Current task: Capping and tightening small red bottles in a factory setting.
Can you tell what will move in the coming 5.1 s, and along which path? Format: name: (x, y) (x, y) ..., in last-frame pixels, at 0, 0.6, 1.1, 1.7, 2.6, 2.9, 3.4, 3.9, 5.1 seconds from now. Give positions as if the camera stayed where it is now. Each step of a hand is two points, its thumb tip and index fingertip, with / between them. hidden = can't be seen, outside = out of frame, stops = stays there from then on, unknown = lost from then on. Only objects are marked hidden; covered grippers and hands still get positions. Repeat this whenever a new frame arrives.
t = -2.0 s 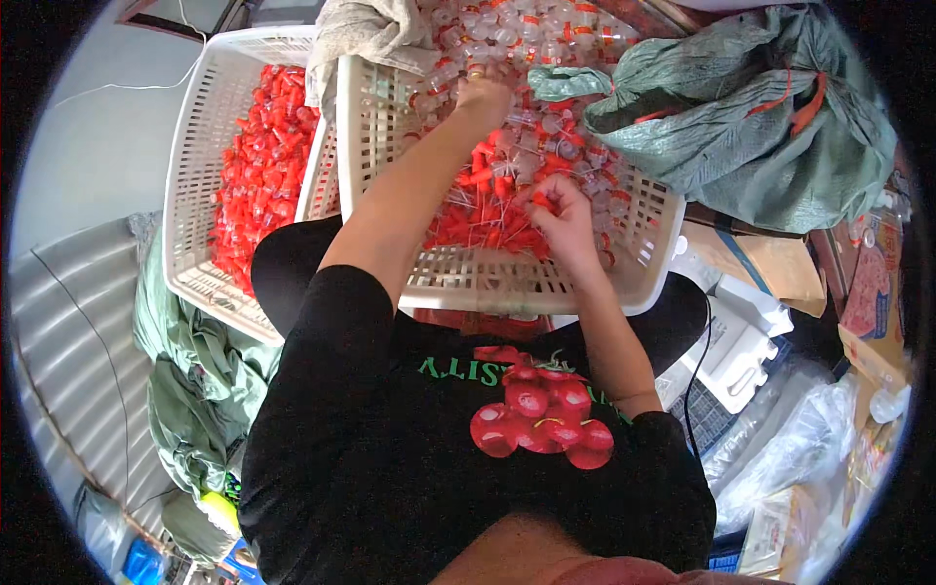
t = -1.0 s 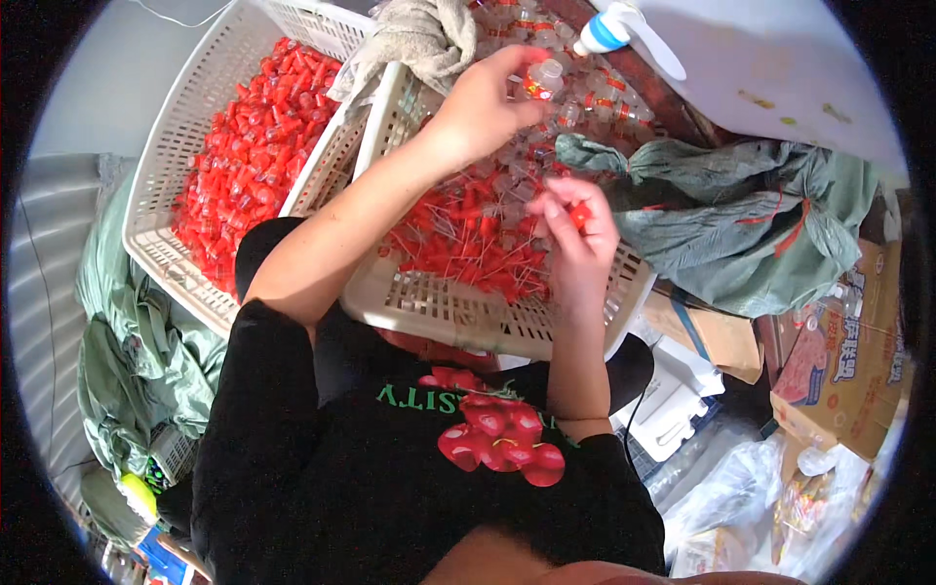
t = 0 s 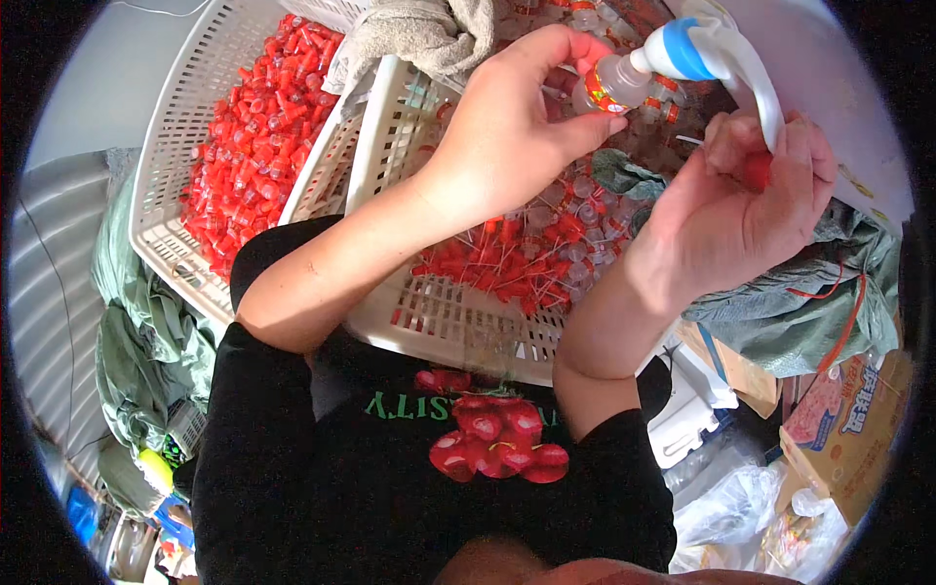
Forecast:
small clear bottle with red label: (610, 86) (613, 88) (612, 87) (605, 280) (538, 499) (538, 483) (533, 449) hidden hidden
red cap with white stem: (758, 170) (744, 173) (746, 173) (779, 363) (574, 523) (570, 552) (563, 490) (246, 139) hidden
left hand: (605, 123)/(604, 63) (616, 128)/(606, 78) (618, 126)/(605, 72) (593, 314)/(620, 248) (524, 522)/(566, 497) (570, 493)/(580, 479) (566, 461)/(567, 442) (259, 142)/(244, 118) (571, 207)/(575, 164)
right hand: (801, 134)/(778, 134) (796, 154)/(761, 152) (796, 143)/(762, 138) (818, 368)/(828, 323) (580, 520)/(560, 500) (563, 553)/(553, 540) (579, 496)/(604, 482) (588, 275)/(590, 256) (581, 312)/(590, 269)

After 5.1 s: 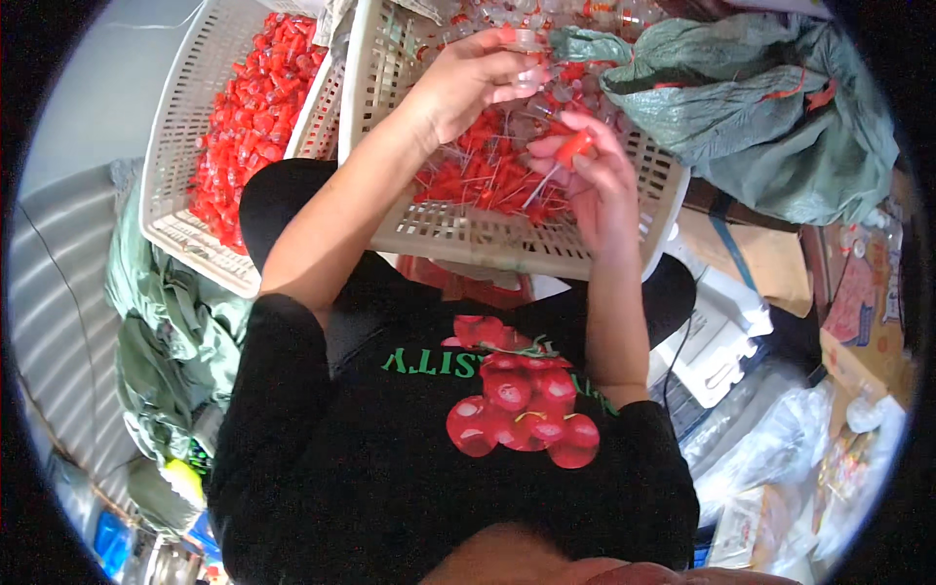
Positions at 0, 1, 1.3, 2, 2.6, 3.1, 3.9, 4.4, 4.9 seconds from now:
small clear bottle with red label: (528, 61) outside outside outside outside outside (550, 229) (551, 329) (549, 346)
red cap with white stem: (575, 148) outside outside outside outside outside (691, 241) (620, 378) (584, 394)
left hand: (532, 66)/(531, 42) outside outside outside outside outside (567, 266)/(580, 198) (558, 366)/(577, 311) (563, 375)/(589, 337)
right hand: (569, 155)/(566, 116) outside outside outside outside outside (745, 277)/(767, 275) (647, 358)/(642, 320) (619, 383)/(587, 358)

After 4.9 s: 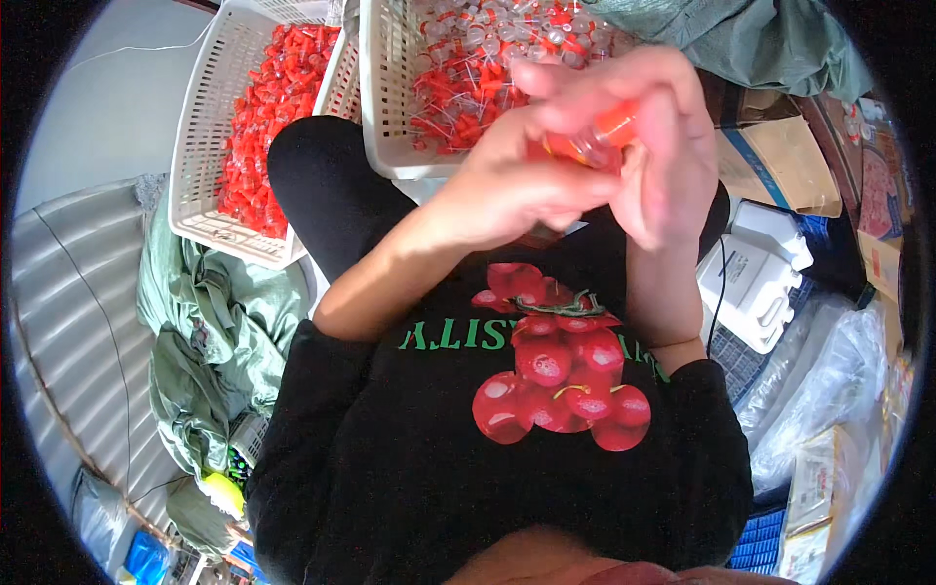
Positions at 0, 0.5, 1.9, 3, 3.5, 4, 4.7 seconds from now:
small clear bottle with red label: (579, 146) (575, 90) hidden hidden hidden hidden hidden
red cap with white stem: (620, 123) (608, 46) hidden hidden hidden hidden hidden
red cap with white stem: hidden hidden hidden (544, 31) outside outside outside
left hand: (603, 174)/(616, 131) (614, 134)/(609, 90) (522, 66)/(524, 59) outside outside outside outside
right hand: (646, 95)/(601, 69) (633, 55)/(611, 1) (552, 109)/(549, 109) (531, 43)/(533, 31) outside unknown

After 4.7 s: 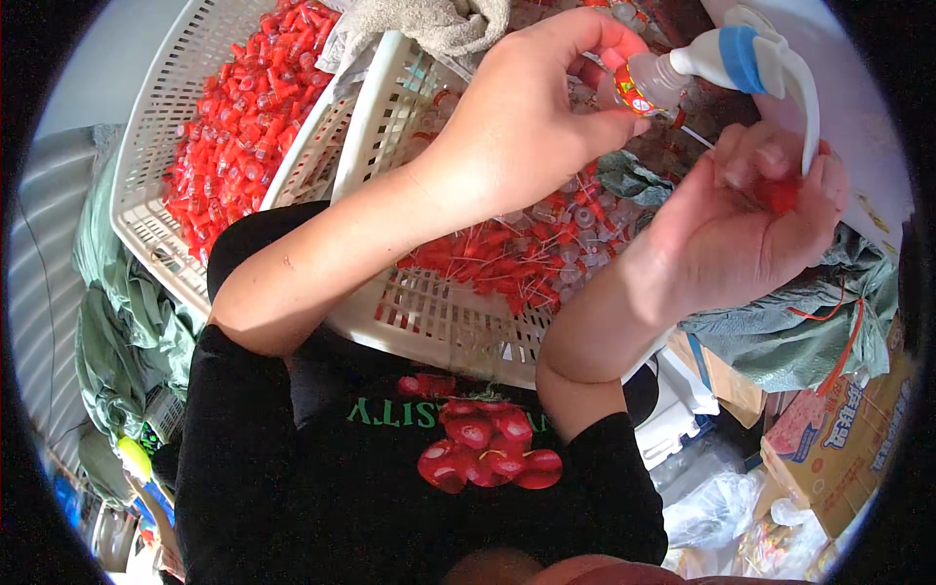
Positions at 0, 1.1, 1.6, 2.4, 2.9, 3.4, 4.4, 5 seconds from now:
small clear bottle with red label: (643, 85) (645, 88) (643, 95) (523, 497) (509, 536) (497, 539) (444, 178) (488, 184)
red cap with white stem: (780, 195) (780, 198) (771, 211) (561, 537) (527, 559) (553, 461) hidden hidden
left hand: (636, 118)/(637, 60) (633, 116)/(647, 58) (637, 137)/(638, 80) (521, 514)/(550, 477) (469, 545)/(510, 534) (479, 541)/(490, 540) (487, 232)/(495, 173) (503, 234)/(517, 149)
right hand: (839, 174)/(810, 159) (839, 182)/(796, 175) (814, 190)/(810, 172) (573, 542)/(554, 515) (538, 552)/(512, 550) (602, 505)/(633, 486) (521, 202)/(525, 184) (490, 206)/(496, 198)

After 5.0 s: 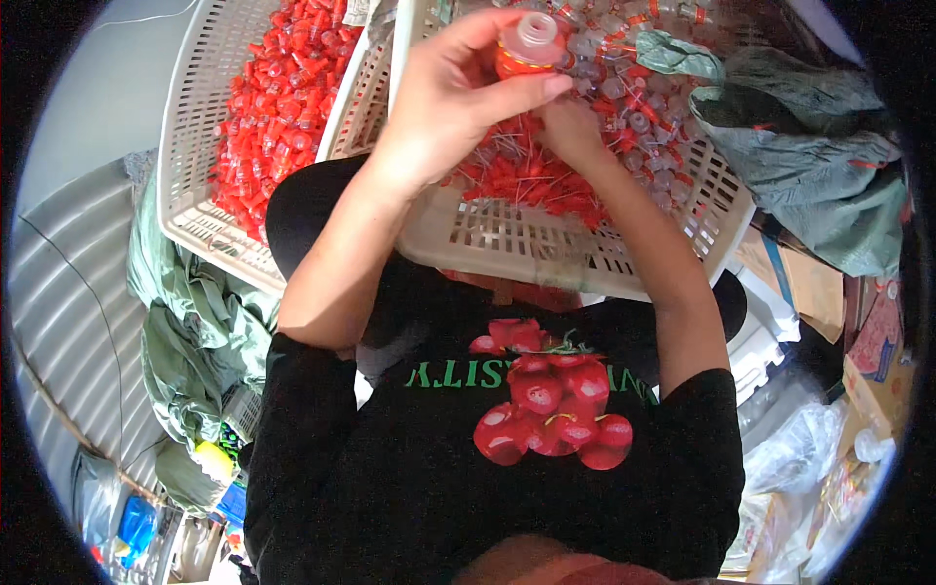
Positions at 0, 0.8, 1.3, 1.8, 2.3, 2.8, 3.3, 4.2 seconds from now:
small clear bottle with red label: (529, 48) (608, 365) (618, 396) (647, 396) (645, 341) (208, 150) hidden hidden
red cap with white stem: hidden (690, 458) (664, 452) (713, 356) (706, 379) (203, 122) hidden hidden
left hand: (557, 91)/(546, 16) (619, 393)/(634, 356) (642, 426)/(663, 386) (642, 442)/(666, 419) (673, 367)/(684, 319) (231, 130)/(208, 139) (541, 119)/(547, 114) (594, 79)/(600, 45)
right hand: (540, 128)/(544, 119) (705, 458)/(692, 440) (676, 450)/(643, 427) (759, 348)/(755, 311) (695, 383)/(732, 363) (577, 216)/(579, 174) (637, 174)/(630, 158) (667, 200)/(653, 170)

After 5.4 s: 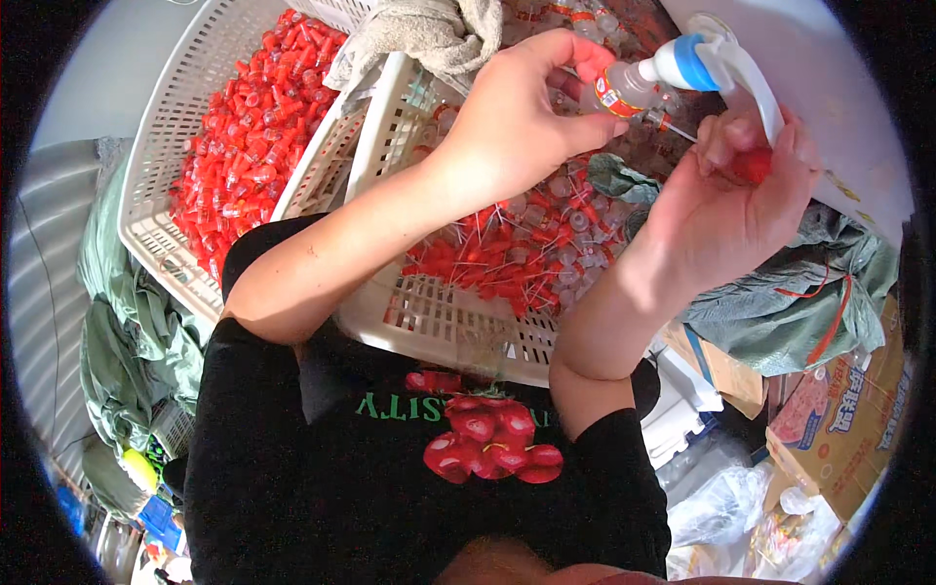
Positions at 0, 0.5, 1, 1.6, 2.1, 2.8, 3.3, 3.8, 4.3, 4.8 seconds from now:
small clear bottle with red label: (619, 91) (623, 94) (622, 96) (621, 99) (542, 397) (531, 491) (538, 482) (542, 472) (541, 442) hidden
red cap with white stem: (752, 165) (737, 172) (736, 175) (733, 179) (659, 486) (564, 541) (556, 535) (590, 511) (581, 476) hidden
right hand: (800, 137)/(773, 120) (792, 145)/(753, 129) (793, 147)/(747, 121) (784, 161)/(752, 124) (689, 483)/(690, 462) (589, 547)/(572, 525) (574, 529)/(558, 525) (583, 512)/(608, 495) (575, 470)/(604, 465) (592, 300)/(597, 278)

